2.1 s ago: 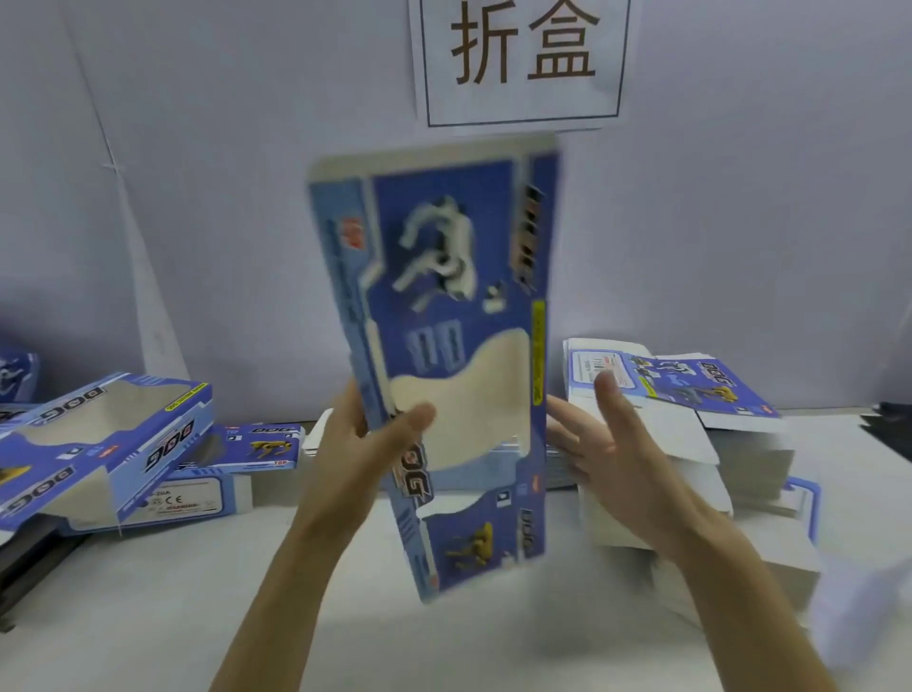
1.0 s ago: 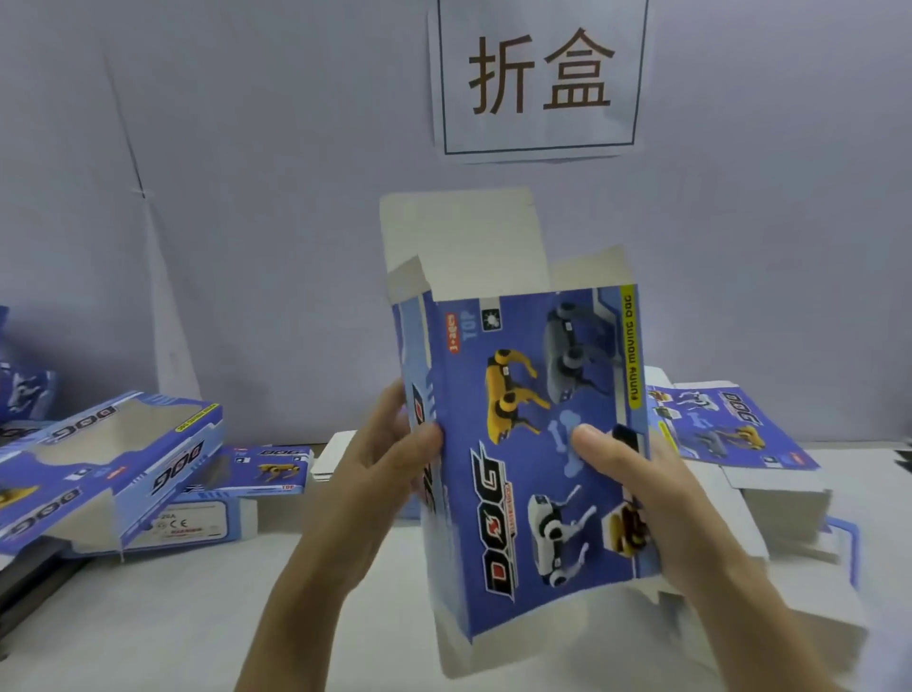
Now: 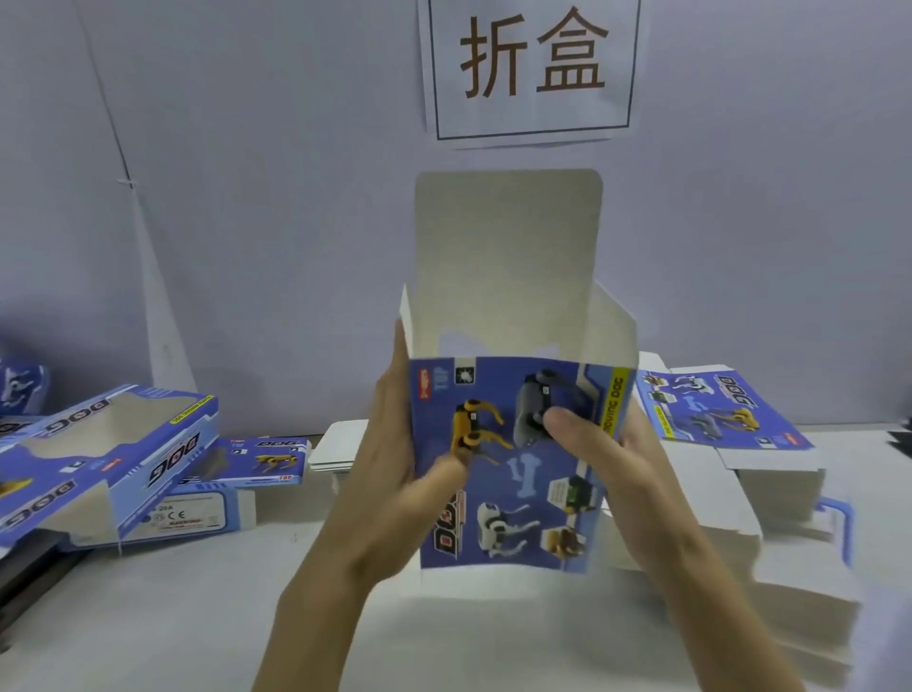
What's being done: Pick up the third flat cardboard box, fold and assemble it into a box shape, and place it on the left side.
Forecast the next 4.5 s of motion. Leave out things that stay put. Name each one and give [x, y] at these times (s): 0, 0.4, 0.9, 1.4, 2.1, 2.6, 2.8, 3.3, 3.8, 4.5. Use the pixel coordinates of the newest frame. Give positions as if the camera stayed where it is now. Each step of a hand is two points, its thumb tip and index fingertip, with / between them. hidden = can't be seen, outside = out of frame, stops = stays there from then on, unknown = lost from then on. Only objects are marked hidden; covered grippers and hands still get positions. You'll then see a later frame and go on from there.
blue robot dog toy box: [516, 449] [533, 485] [519, 492] [516, 499] [502, 502] [500, 517] [500, 517] [482, 454] [501, 492] [476, 484]
left hand: [469, 457]/[442, 362] [481, 469]/[411, 304] [470, 465]/[416, 299] [456, 482]/[463, 372] [523, 422]/[498, 391] [497, 413]/[464, 412] [493, 417]/[460, 410] [533, 432]/[470, 347] [585, 500]/[489, 382] [577, 542]/[520, 434]
right hand: [548, 424]/[537, 355] [568, 440]/[610, 299] [559, 466]/[588, 350] [558, 476]/[591, 336] [519, 476]/[540, 346] [522, 491]/[547, 371] [519, 493]/[549, 380] [502, 461]/[549, 346] [585, 420]/[600, 313] [653, 359]/[665, 307]

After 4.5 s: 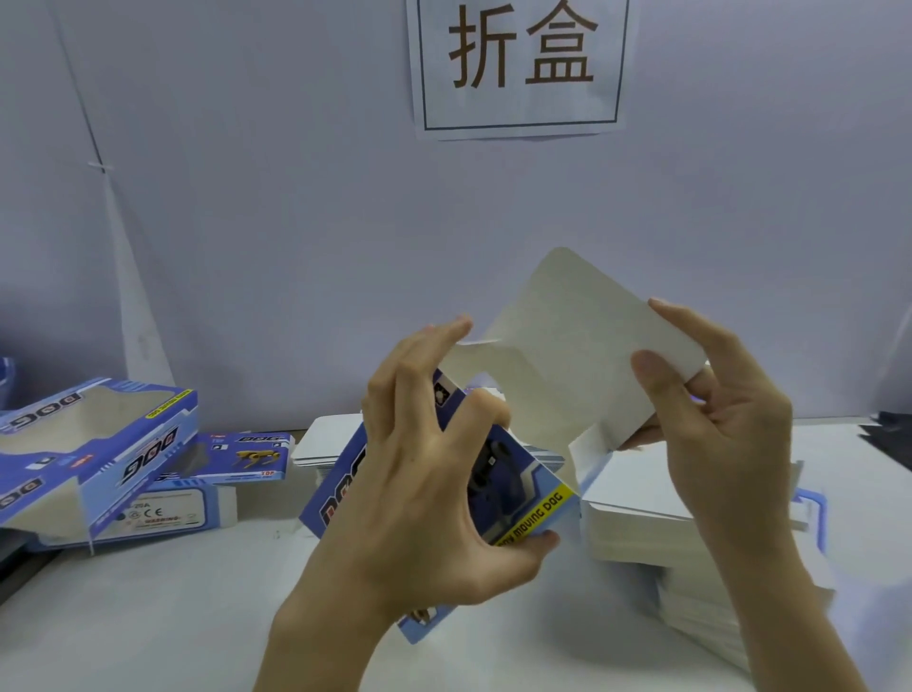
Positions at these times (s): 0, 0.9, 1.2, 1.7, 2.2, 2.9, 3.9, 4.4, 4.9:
blue robot dog toy box: [463, 478] [470, 489] [462, 482] [462, 468] [460, 455] [446, 446] [496, 526] [516, 524] [540, 521]
left hand: [565, 535]/[508, 427] [575, 552]/[540, 449] [561, 540]/[525, 444] [557, 525]/[520, 440] [551, 507]/[509, 434] [555, 472]/[512, 415] [448, 460]/[433, 331] unknown
right hand: [641, 352]/[654, 300] [683, 334]/[628, 345] [637, 365]/[606, 344] [596, 377]/[590, 332] [555, 452]/[632, 271] [523, 411]/[499, 350] [587, 426]/[563, 378] unknown

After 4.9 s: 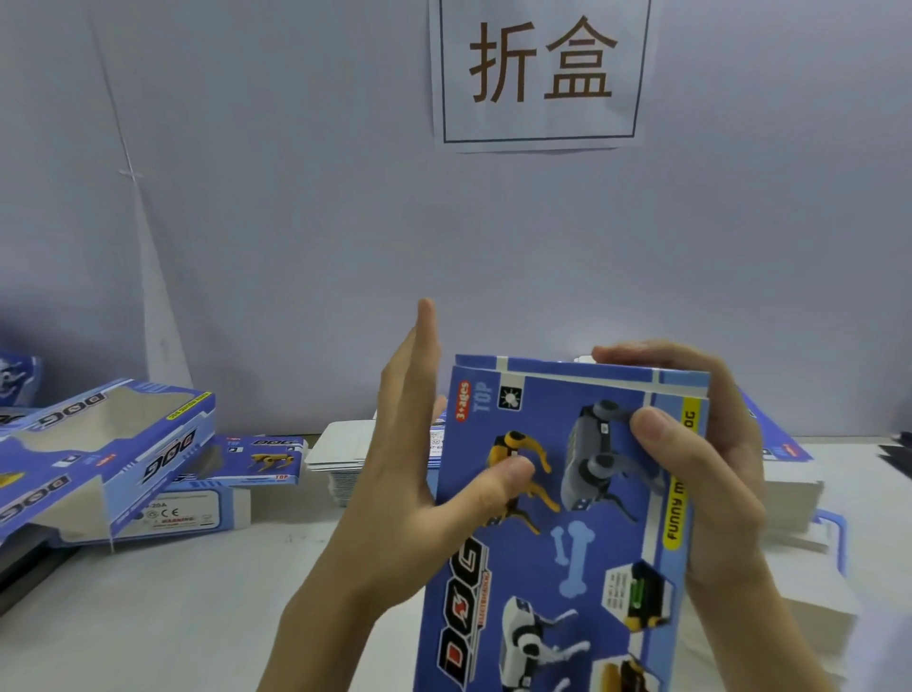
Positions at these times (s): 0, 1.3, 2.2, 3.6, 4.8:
blue robot dog toy box: [563, 535] [532, 467] [502, 509] [494, 543] [494, 441]
left hand: [534, 467]/[428, 295] [572, 526]/[477, 326] [487, 441]/[426, 298] [490, 476]/[478, 423] [401, 398]/[449, 390]
right hand: [643, 418]/[642, 367] [547, 407]/[586, 371] [634, 406]/[640, 382] [538, 451]/[525, 411] [550, 413]/[543, 418]

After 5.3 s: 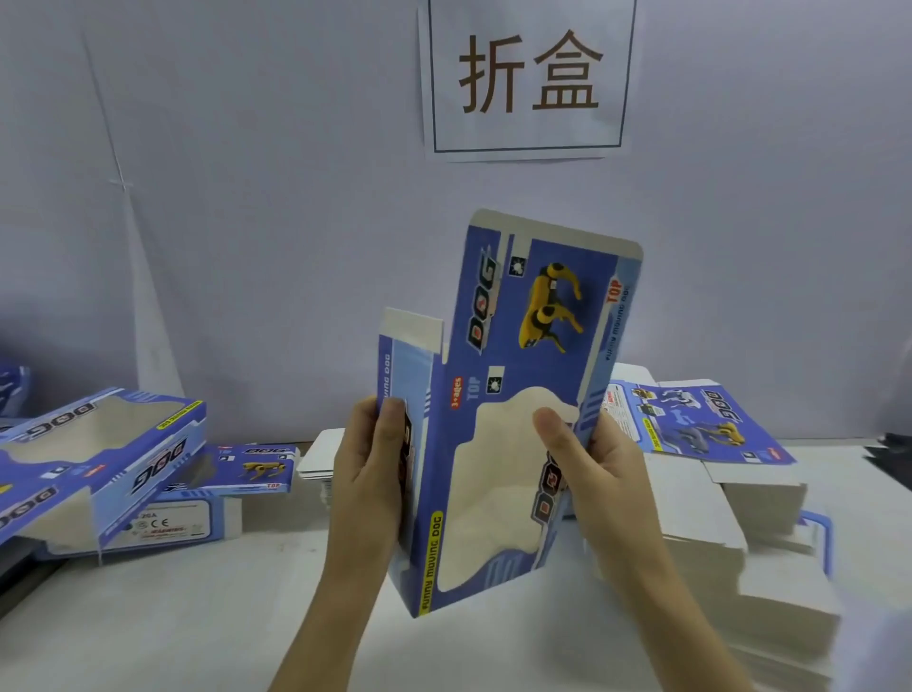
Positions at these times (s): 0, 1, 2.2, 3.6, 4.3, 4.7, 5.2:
blue robot dog toy box: [484, 464] [508, 428] [485, 430] [403, 372] [410, 372] [361, 350] [193, 377]
left hand: [393, 412]/[410, 418] [430, 411]/[426, 379] [403, 413]/[461, 423] [429, 444]/[424, 400] [438, 423]/[451, 393] [384, 395]/[390, 396] [218, 398]/[226, 416]
right hand: [547, 420]/[532, 414] [587, 401]/[568, 384] [607, 391]/[571, 405] [610, 394]/[567, 369] [598, 397]/[578, 382] [511, 423]/[476, 435] [454, 485]/[437, 431]

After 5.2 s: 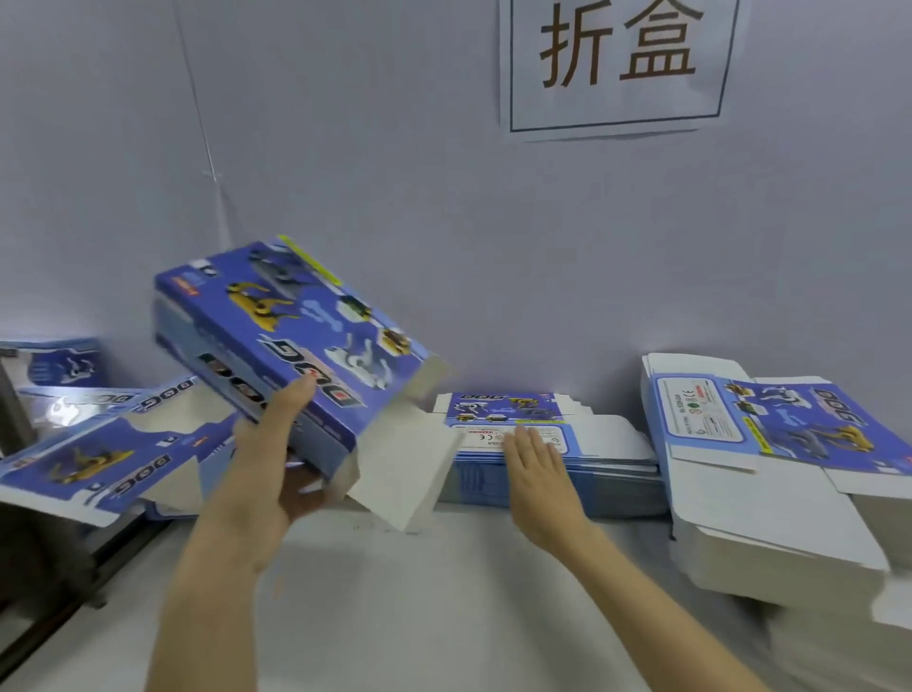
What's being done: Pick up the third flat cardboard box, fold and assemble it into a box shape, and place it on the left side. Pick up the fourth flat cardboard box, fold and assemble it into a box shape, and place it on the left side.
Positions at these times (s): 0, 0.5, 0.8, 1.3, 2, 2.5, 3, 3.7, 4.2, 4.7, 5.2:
blue robot dog toy box: [292, 357] [317, 401] [28, 254] hidden hidden hidden hidden hidden hidden hidden hidden
blue robot dog toy box: [164, 435] [164, 435] [164, 435] [206, 397] hidden hidden hidden hidden hidden hidden hidden
blue robot dog toy box: [255, 482] [255, 482] [255, 482] [255, 482] [266, 465] [150, 372] hidden hidden hidden hidden hidden
blue robot dog toy box blank: [510, 428] [510, 428] [510, 428] [510, 428] [510, 428] [510, 428] [489, 441] [489, 359] [511, 431] [487, 472] [515, 545]
left hand: [317, 377]/[318, 396] [296, 384]/[289, 437] [30, 222]/[83, 270] [199, 431]/[198, 418] [301, 486]/[304, 436] [141, 339]/[141, 354] [433, 494]/[427, 447] [397, 327]/[412, 337] [443, 419]/[386, 382] [469, 476]/[459, 459] [485, 545]/[488, 537]
right hand: [527, 475]/[510, 420] [543, 519]/[514, 478] [529, 512]/[510, 475] [527, 511]/[507, 473] [520, 521]/[502, 461] [499, 502]/[494, 443] [527, 489]/[484, 441] [578, 419]/[609, 367] [586, 423]/[593, 393] [552, 469]/[581, 413] [523, 479]/[534, 398]

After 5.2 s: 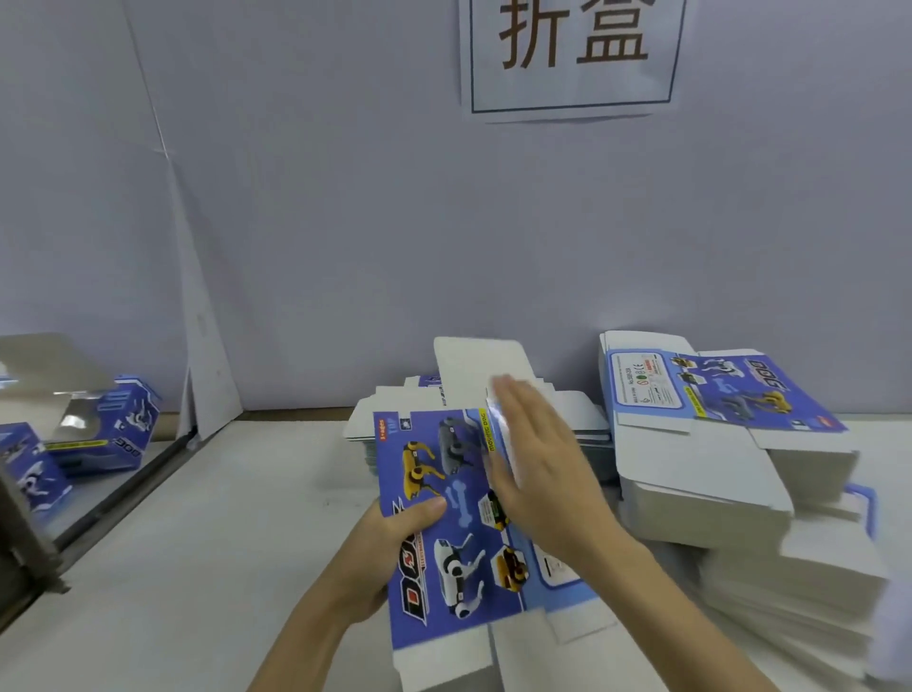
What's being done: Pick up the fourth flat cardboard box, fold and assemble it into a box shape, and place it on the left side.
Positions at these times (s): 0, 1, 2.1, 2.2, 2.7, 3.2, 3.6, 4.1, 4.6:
blue robot dog toy box blank: [477, 511] [455, 435] [421, 405] [435, 409] [485, 430] [485, 435] [503, 435] [517, 451] [508, 467]
left hand: [447, 509]/[451, 503] [456, 459]/[431, 413] [403, 440]/[406, 388] [411, 443]/[418, 392] [408, 377]/[436, 394] [405, 398]/[419, 405] [415, 393]/[441, 408] [481, 475]/[450, 371] [471, 427]/[442, 325]
right hand: [483, 449]/[493, 372] [419, 362]/[477, 356] [479, 390]/[529, 316] [481, 426]/[495, 379] [520, 419]/[508, 435] [538, 423]/[526, 441] [531, 430]/[531, 456] [552, 442]/[547, 364] [552, 421]/[596, 302]

